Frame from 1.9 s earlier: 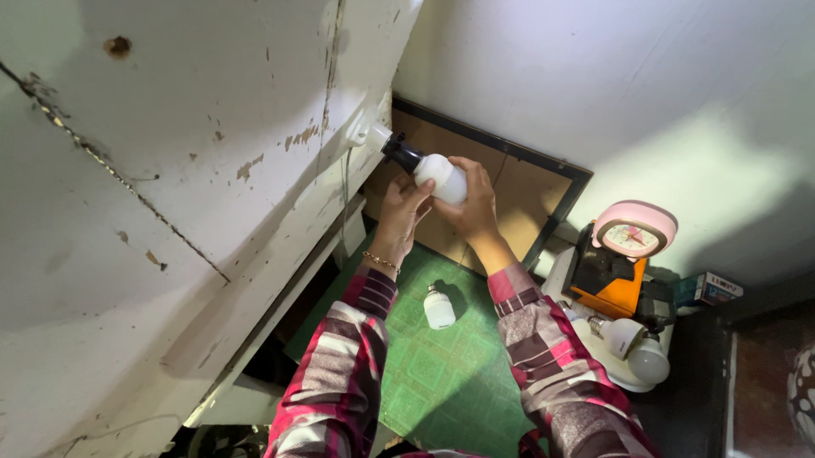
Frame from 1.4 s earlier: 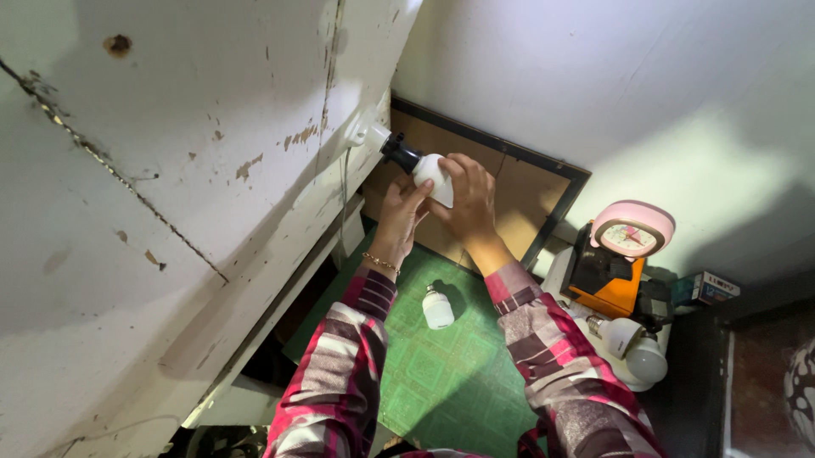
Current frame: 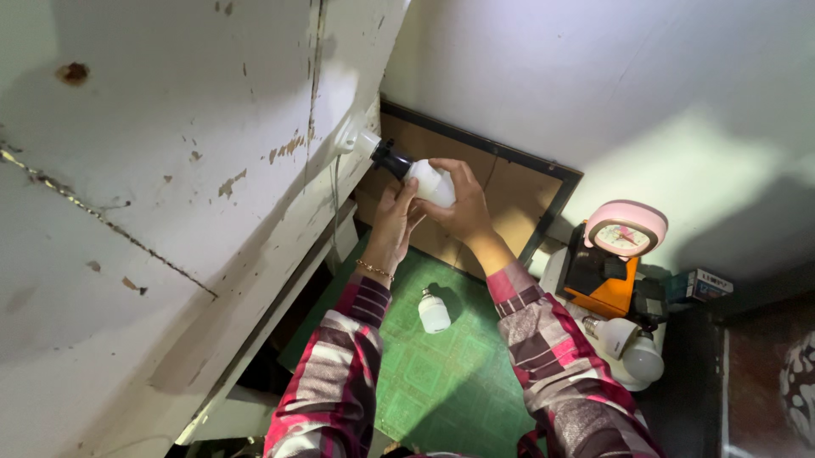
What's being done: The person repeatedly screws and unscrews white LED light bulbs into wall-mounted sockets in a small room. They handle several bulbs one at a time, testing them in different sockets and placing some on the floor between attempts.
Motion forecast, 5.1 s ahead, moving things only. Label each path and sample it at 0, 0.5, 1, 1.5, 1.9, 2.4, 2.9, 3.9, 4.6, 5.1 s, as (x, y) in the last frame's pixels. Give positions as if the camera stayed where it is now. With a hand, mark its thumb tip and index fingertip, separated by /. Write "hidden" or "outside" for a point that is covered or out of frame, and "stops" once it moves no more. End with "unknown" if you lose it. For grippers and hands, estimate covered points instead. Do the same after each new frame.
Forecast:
right hand: (418, 202)/(435, 162) (419, 203)/(440, 161) (423, 201)/(443, 165) (420, 205)/(437, 164) (422, 203)/(438, 163) (423, 206)/(436, 164) (423, 205)/(439, 163) (440, 176)/(430, 172) (421, 200)/(438, 165) (444, 188)/(443, 170)

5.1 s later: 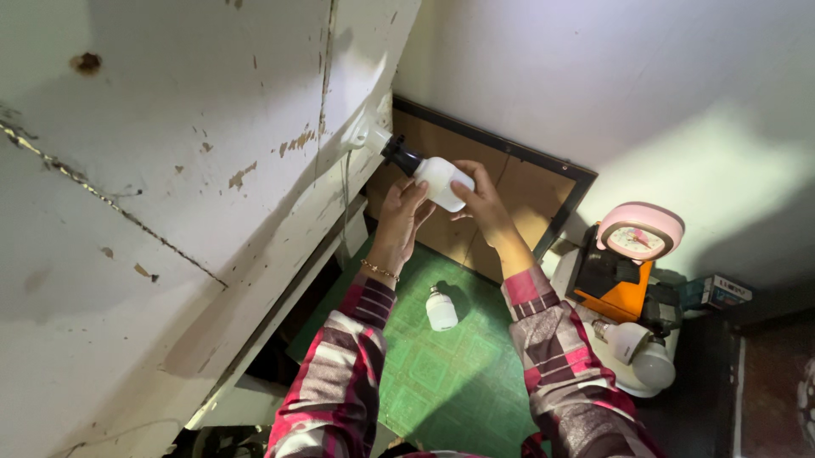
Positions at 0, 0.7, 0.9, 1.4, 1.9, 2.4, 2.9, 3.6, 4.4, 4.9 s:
slim white LED bulb: (443, 183) (442, 185) (440, 187) (441, 185) (442, 185) (441, 193) (445, 217) (466, 301) (463, 305) (461, 299)
left hand: (422, 185)/(419, 177) (424, 187)/(417, 176) (423, 187)/(418, 176) (428, 188)/(419, 174) (430, 187)/(419, 173) (435, 195)/(422, 173) (442, 217)/(429, 196) (436, 307)/(418, 295) (441, 315)/(421, 304) (439, 314)/(420, 309)
right hand: (455, 185)/(454, 166) (445, 203)/(455, 166) (456, 194)/(455, 172) (443, 212)/(456, 169) (454, 199)/(456, 174) (462, 189)/(448, 183) (458, 227)/(454, 207) (465, 305)/(477, 295) (459, 306)/(478, 297) (449, 306)/(455, 295)

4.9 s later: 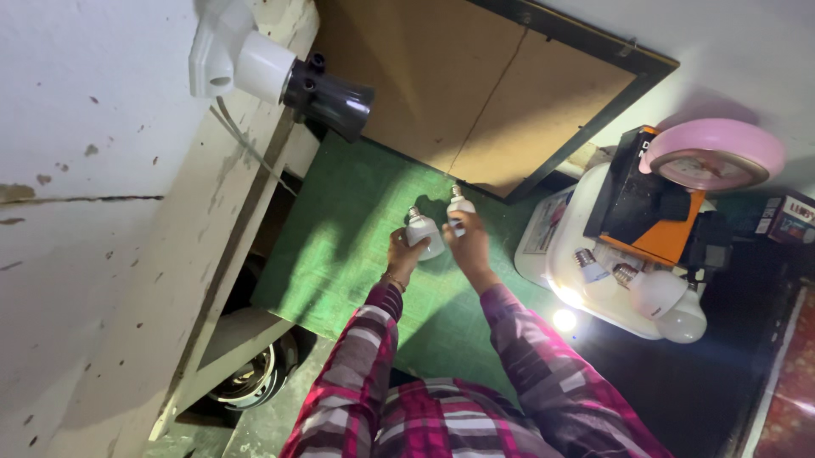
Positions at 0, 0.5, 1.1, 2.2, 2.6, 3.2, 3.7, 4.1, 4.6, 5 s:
wide white LED bulb: (424, 235) (419, 221) (449, 200) (398, 193) (399, 197) (401, 183) (400, 178) (402, 174) (403, 164) (406, 164)
left hand: (431, 235)/(408, 224) (427, 228)/(403, 216) (410, 185)/(406, 156) (356, 172)/(361, 131) (379, 191)/(369, 136) (387, 195)/(367, 130) (386, 185)/(367, 128) stops
right hand: (444, 229)/(452, 213) (430, 232)/(436, 213) (432, 210)/(479, 157) (383, 221)/(437, 137) (411, 189)/(431, 119) (444, 167)/(432, 118) (436, 194)/(450, 116) (442, 191)/(453, 114) (480, 150)/(443, 112) (445, 173)/(447, 113)

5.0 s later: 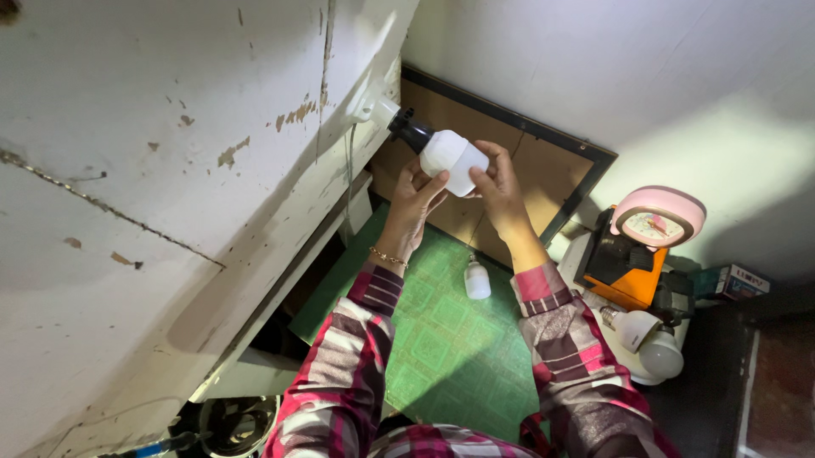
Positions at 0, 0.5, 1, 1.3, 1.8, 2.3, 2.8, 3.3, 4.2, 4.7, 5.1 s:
left hand: (445, 175)/(430, 159) (441, 171)/(431, 158) (440, 169)/(435, 162) (438, 169)/(436, 162) (438, 170)/(437, 160) (439, 169)/(438, 162) (435, 171)/(437, 162) (427, 195)/(432, 190) (462, 294)/(450, 284) (491, 313)/(476, 299) (470, 308)/(459, 302)
right hand: (473, 168)/(475, 145) (453, 191)/(472, 144) (444, 181)/(469, 138) (449, 176)/(468, 137) (443, 184)/(469, 139) (443, 179)/(471, 139) (444, 178)/(468, 137) (495, 175)/(491, 159) (482, 256)/(472, 257) (476, 249)/(466, 252) (476, 266)/(486, 257)

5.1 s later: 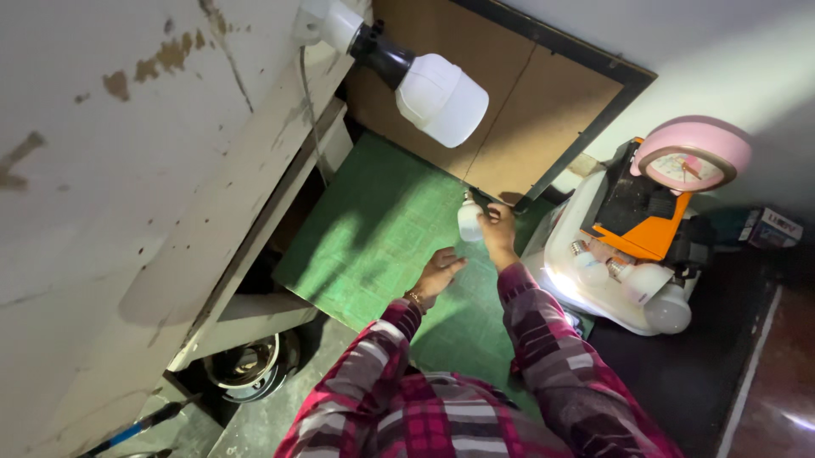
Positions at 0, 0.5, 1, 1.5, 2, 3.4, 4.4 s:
left hand: (466, 260)/(454, 249) (464, 244)/(451, 235) (443, 257)/(435, 247) (366, 312)/(366, 304) (226, 405)/(227, 393) (302, 358)/(305, 344) (436, 250)/(431, 239)
right hand: (476, 210)/(488, 199) (462, 218)/(481, 200) (468, 222)/(488, 206) (414, 249)/(414, 241) (278, 348)/(274, 341) (414, 314)/(419, 304) (452, 228)/(477, 204)

